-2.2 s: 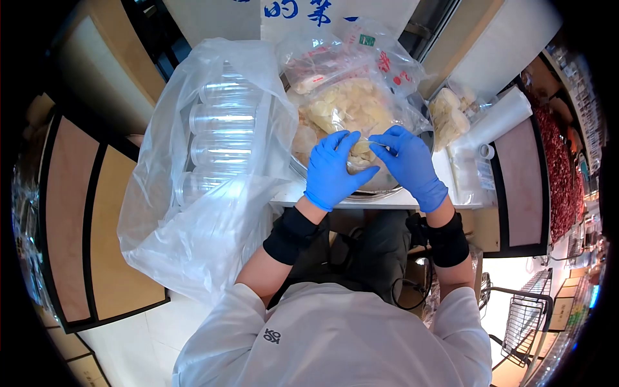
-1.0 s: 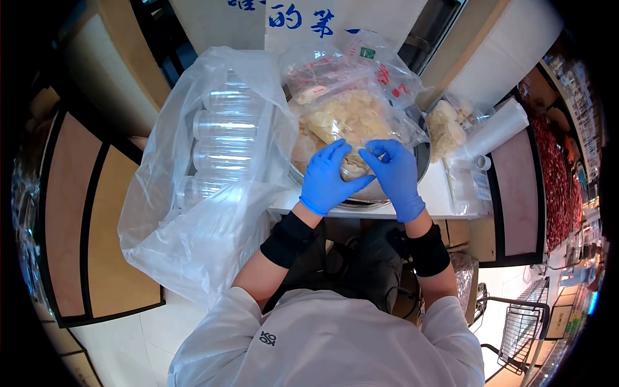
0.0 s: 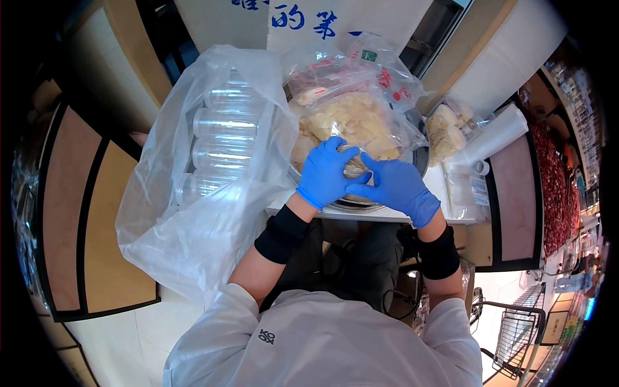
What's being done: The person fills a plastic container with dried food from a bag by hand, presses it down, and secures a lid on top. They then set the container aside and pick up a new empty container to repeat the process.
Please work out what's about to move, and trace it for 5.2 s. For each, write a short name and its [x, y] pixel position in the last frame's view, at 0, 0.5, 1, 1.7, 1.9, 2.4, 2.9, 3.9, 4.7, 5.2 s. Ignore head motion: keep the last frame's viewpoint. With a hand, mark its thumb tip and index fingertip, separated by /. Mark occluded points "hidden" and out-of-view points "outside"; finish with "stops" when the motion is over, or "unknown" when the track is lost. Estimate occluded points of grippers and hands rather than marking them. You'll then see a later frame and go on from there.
pale yellow dried slice: hidden hidden hidden hidden hidden hidden hidden hidden [406, 160] [351, 156]
left hand: [367, 176]/[356, 149] [366, 172]/[361, 151] [365, 172]/[363, 149] [362, 176]/[356, 155] [362, 175]/[354, 149] [360, 175]/[352, 148] [355, 172]/[349, 147] [361, 171]/[358, 158] [361, 170]/[357, 153] [367, 173]/[352, 136]
right hand: [353, 187]/[365, 159] [380, 156]/[381, 150] [373, 153]/[377, 144] [359, 163]/[356, 155] [362, 161]/[361, 156] [353, 162]/[347, 147] [354, 157]/[353, 148] [355, 153]/[351, 147] [411, 155]/[408, 151] [360, 153]/[357, 141]

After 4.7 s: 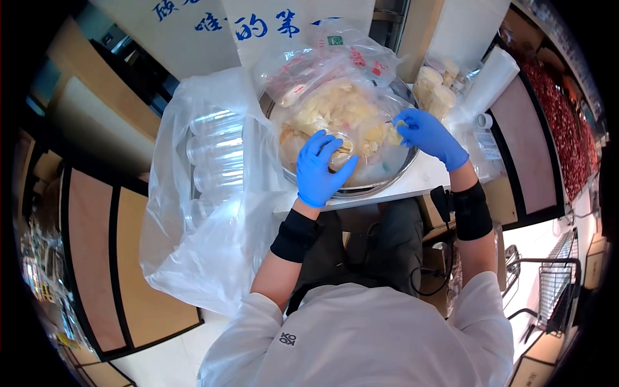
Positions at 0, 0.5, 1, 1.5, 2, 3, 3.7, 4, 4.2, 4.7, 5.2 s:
pale yellow dried slice: [395, 134] [335, 144] hidden hidden hidden hidden hidden hidden hidden hidden hidden
left hand: [350, 156]/[340, 141] [356, 157]/[330, 126] [350, 160]/[332, 137] [350, 158]/[341, 136] [346, 154]/[345, 144] [347, 155]/[341, 151] [346, 154]/[338, 150] stops
right hand: [398, 127]/[394, 124] [343, 140]/[336, 129] [339, 165]/[336, 149] [377, 130]/[379, 129] [363, 137]/[370, 133] [380, 125]/[379, 117] [365, 123]/[353, 114] [339, 124]/[330, 102] [335, 123]/[332, 106] [322, 109]/[323, 85] [335, 94]/[339, 88]

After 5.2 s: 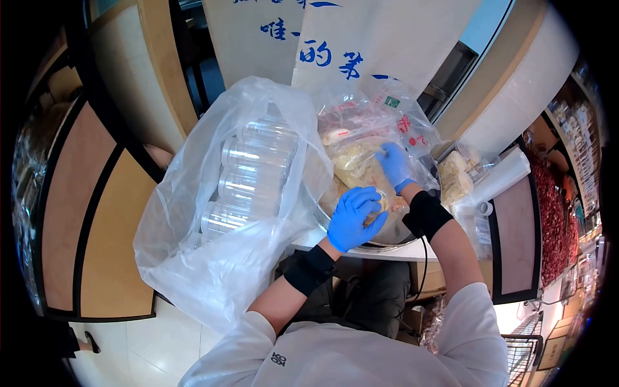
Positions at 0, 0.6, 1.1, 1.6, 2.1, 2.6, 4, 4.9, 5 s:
pale yellow dried slice: hidden hidden hidden hidden hidden [418, 191] [374, 205] [383, 206] [383, 207]
left hand: [384, 212]/[378, 206] [384, 213]/[379, 205] [385, 213]/[379, 206] [384, 213]/[385, 200] [384, 212]/[385, 200] [384, 212]/[379, 183] [387, 213]/[382, 184] [385, 210]/[384, 194] [384, 211]/[384, 197]
right hand: [378, 152]/[382, 147] [352, 159]/[360, 144] [350, 165]/[353, 142] [358, 159]/[361, 149] [388, 176]/[388, 173] [433, 196]/[434, 190] [380, 202]/[380, 196] [410, 200]/[411, 195] [405, 197]/[405, 193]

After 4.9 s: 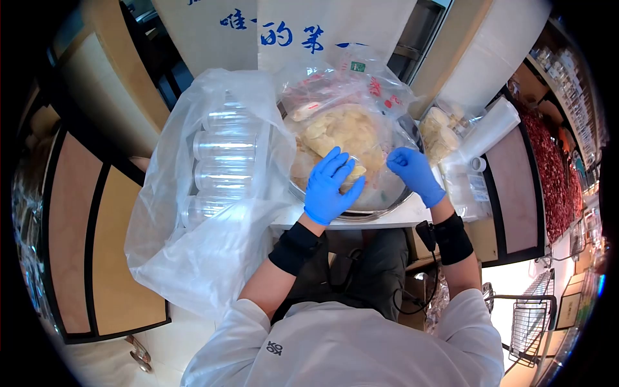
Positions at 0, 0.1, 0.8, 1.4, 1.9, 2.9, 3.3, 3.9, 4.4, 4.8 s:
pale yellow dried slice: hidden hidden hidden hidden [381, 143] [362, 160] [351, 169] hidden hidden hidden
right hand: [389, 162]/[390, 157] [384, 160]/[384, 156] [350, 141]/[348, 136] [363, 144]/[361, 143] [397, 148]/[394, 144] [370, 154]/[370, 146] [359, 161]/[356, 156] [371, 165]/[368, 156] [370, 176]/[363, 166] [378, 176]/[363, 163]

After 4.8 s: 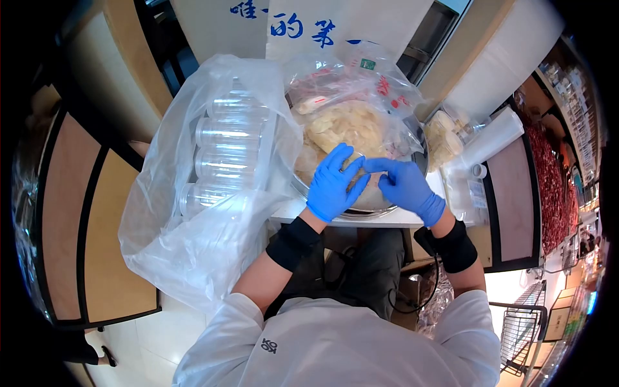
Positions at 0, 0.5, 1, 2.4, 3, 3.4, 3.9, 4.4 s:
left hand: [364, 175]/[361, 156] [360, 166]/[360, 156] [361, 173]/[366, 160] [360, 183]/[359, 168] [362, 176]/[356, 155] stops
right hand: [383, 175]/[369, 161] [393, 166]/[388, 157] [373, 162]/[372, 147] [363, 156]/[364, 148] [373, 157]/[370, 148] [374, 166]/[367, 157] [379, 177]/[364, 161] [371, 169]/[370, 147]

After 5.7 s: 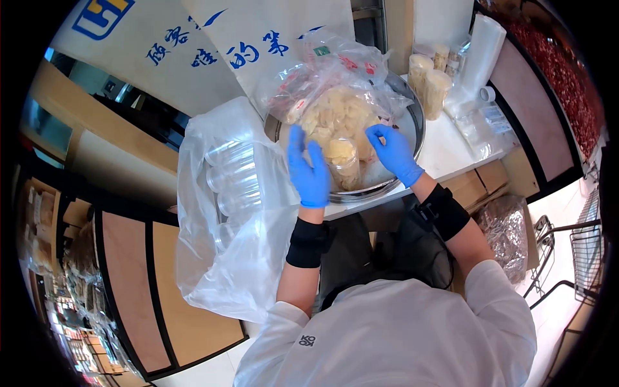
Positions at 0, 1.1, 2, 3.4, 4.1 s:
round translucent jar lid: hidden [294, 136] [334, 150] [338, 155] [347, 151]
left hand: [318, 140]/[312, 129] [312, 136]/[284, 122] [358, 168]/[338, 140] [359, 173]/[349, 148] [365, 174]/[355, 134]
right hand: [369, 130]/[371, 131] [378, 125]/[379, 121] [332, 167]/[325, 134] [332, 166]/[315, 116] [336, 159]/[341, 108]

